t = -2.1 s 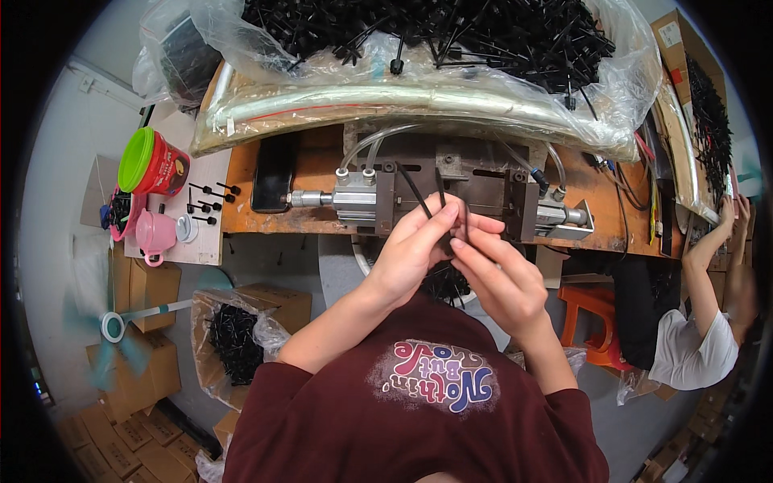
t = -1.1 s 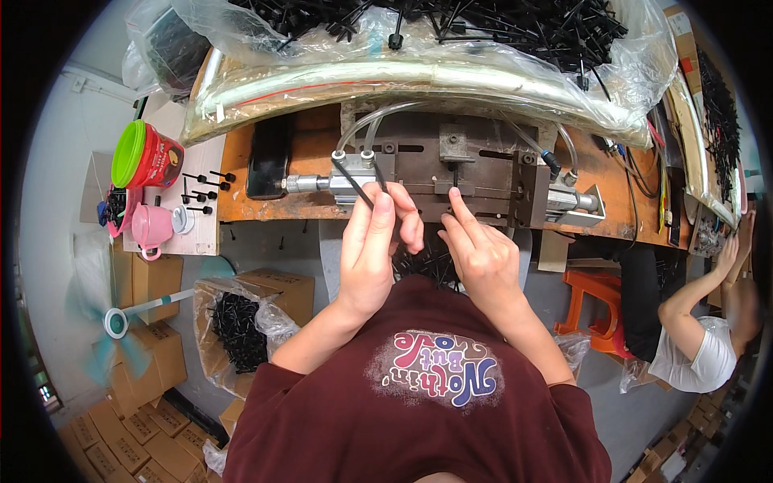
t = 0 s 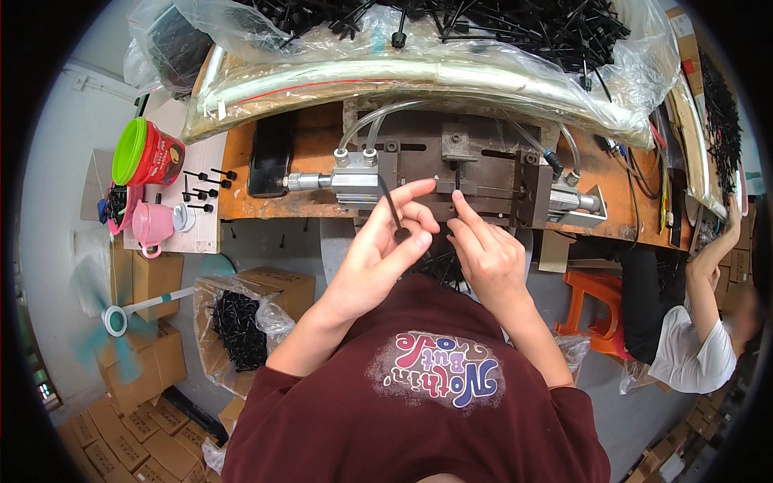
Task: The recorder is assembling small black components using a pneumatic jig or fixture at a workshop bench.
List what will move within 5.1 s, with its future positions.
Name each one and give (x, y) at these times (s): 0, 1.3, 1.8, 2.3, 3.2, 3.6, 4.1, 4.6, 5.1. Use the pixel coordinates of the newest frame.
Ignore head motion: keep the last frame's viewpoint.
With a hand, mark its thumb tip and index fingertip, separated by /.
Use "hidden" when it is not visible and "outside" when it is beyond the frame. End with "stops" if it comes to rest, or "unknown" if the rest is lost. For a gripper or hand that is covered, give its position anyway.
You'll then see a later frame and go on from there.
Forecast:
black plastic stem with knob: (391, 209) (458, 239) (466, 243) (475, 262) (466, 255) (463, 260) (459, 215) (457, 179) (457, 178)
left hand: (421, 235)/(427, 185) (439, 292)/(451, 263) (443, 287)/(457, 266) (436, 301)/(455, 286) (439, 291)/(447, 273) (437, 292)/(445, 273) (449, 282)/(450, 256) (453, 236)/(456, 222) (462, 245)/(464, 226)
right hand: (460, 240)/(460, 224) (491, 216)/(467, 219) (492, 215)/(474, 224) (534, 203)/(511, 206) (509, 222)/(481, 227) (500, 226)/(475, 226) (478, 240)/(476, 219) (502, 253)/(498, 243) (532, 229)/(528, 219)

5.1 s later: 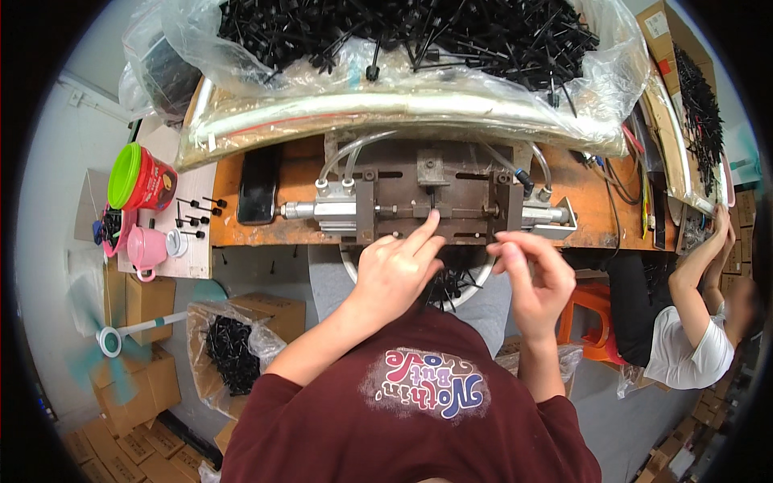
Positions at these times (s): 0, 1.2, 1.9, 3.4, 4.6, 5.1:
bunch of black plastic stems: hidden (484, 71) (454, 60) (524, 177) (504, 232) (525, 225)
black plastic stem with knob: hidden hidden hidden (442, 254) (431, 228) hidden
black plastic stem with knob: hidden hidden hidden hidden (470, 283) (435, 203)
left hand: (441, 265)/(441, 248) outside (406, 421)/(430, 403) (440, 287)/(440, 264) (457, 309)/(464, 279) (433, 259)/(434, 246)
right hand: (505, 246)/(501, 237) (503, 78)/(482, 63) (484, 75)/(444, 37) (516, 170)/(511, 159) (511, 222)/(497, 220) (530, 219)/(514, 216)

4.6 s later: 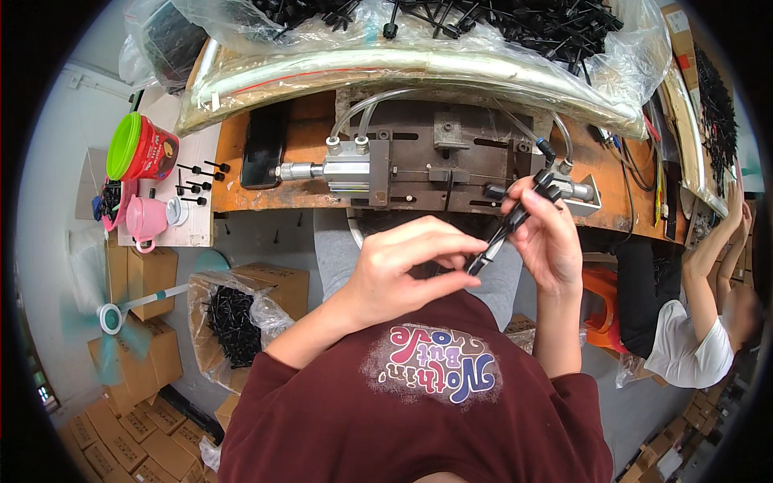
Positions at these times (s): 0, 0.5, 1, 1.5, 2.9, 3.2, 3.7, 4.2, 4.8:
bunch of black plastic stems: (524, 200) (545, 195) (522, 218) (555, 200) (538, 215) (517, 223) (528, 204) (500, 195) hidden
black plastic stem with knob: (488, 251) (449, 168) (449, 175) hidden hidden hidden hidden hidden hidden
left hand: (472, 279)/(482, 247) (446, 227)/(448, 213) (466, 247)/(488, 205) (443, 244)/(453, 221) (445, 227)/(451, 208) (460, 254)/(466, 227) (442, 232)/(447, 217) (443, 225)/(448, 210) (451, 160)/(447, 146)
right hand: (532, 191)/(516, 188) (551, 189)/(534, 185) (522, 214)/(508, 218) (560, 192)/(548, 186) (522, 212)/(526, 187) (499, 223)/(503, 198) (562, 207)/(526, 178) (484, 243)/(492, 220) (455, 226)/(452, 209)

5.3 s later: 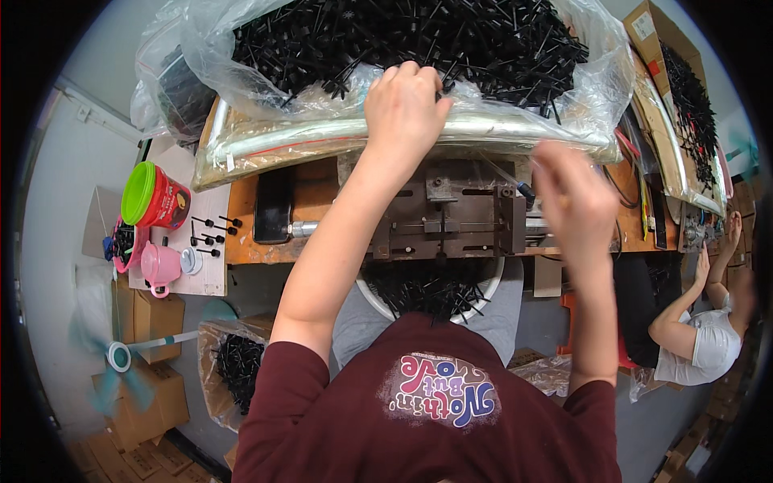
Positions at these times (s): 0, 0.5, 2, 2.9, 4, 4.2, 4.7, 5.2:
black plastic stem with knob: hidden (434, 114) (445, 217) (444, 224) hidden hidden hidden hidden
bunch of black plastic stems: hidden (511, 97) (451, 95) (520, 31) (510, 201) (533, 214) (537, 241) (512, 248)
black plastic stem with knob: hidden hidden hidden hidden (441, 161) (446, 221) (445, 217) (444, 228)
left hand: (450, 100)/(434, 84) (448, 127)/(437, 112) (447, 274)/(447, 260) (452, 288)/(449, 273) (443, 187)/(434, 145) (452, 283)/(451, 254) (445, 269)/(447, 256) (461, 300)/(479, 266)
right hand: (538, 166)/(543, 155) (541, 104)/(523, 80) (483, 98)/(468, 81) (528, 34)/(520, 30) (500, 209)/(503, 200) (520, 217)/(526, 207) (525, 247)/(532, 227) (494, 266)/(498, 243)

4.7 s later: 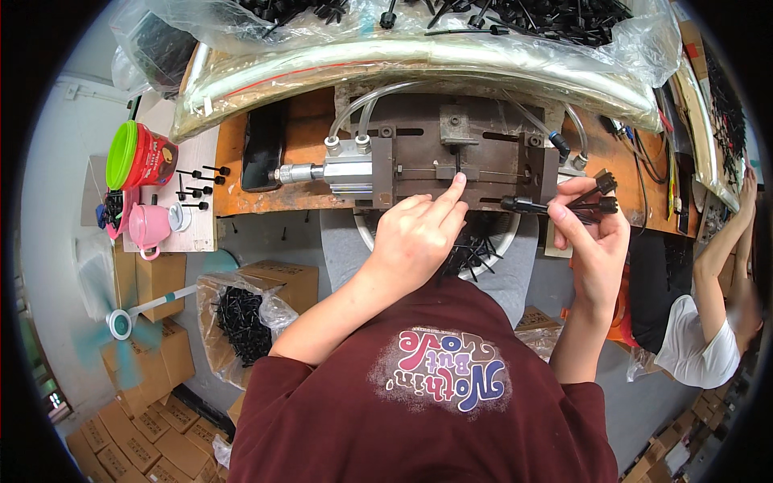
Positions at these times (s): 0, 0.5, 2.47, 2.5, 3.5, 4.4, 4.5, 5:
bunch of black plastic stems: (568, 203) (537, 207) (589, 215) (589, 223) (559, 229) (460, 165) (459, 161) (460, 185)
left hand: (456, 223)/(459, 208) (475, 264)/(499, 226) (456, 229)/(457, 214) (456, 228)/(458, 214) (459, 225)/(459, 209) (440, 304)/(446, 287) (446, 296)/(449, 280) (389, 253)/(389, 222)
right hand: (554, 209)/(563, 186) (516, 227)/(521, 200) (560, 208)/(565, 186) (557, 215)/(565, 194) (526, 228)/(560, 190) (462, 229)/(460, 213) (458, 223)/(458, 209) (494, 261)/(489, 243)

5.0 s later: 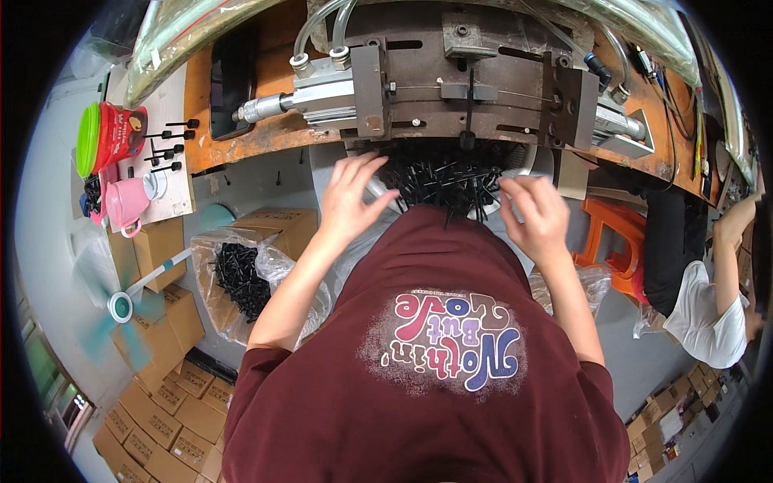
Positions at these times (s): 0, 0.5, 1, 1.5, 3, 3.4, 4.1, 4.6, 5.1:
white round basket of black parts: (442, 179) (442, 179) (431, 179) (445, 172) (438, 144) (455, 170) (444, 170) stops
left hand: (388, 190)/(386, 156) (432, 168)/(437, 132) (403, 175)/(393, 129) (362, 168)/(344, 145) (333, 159)/(329, 148) (386, 218)/(390, 203) (537, 23)/(574, 15) outside (504, 22)/outside
right hand: (509, 200)/(505, 179) (451, 170)/(457, 130) (460, 193)/(464, 145) (518, 156)/(533, 149) (487, 205)/(494, 206) (468, 242)/(476, 243) unknown

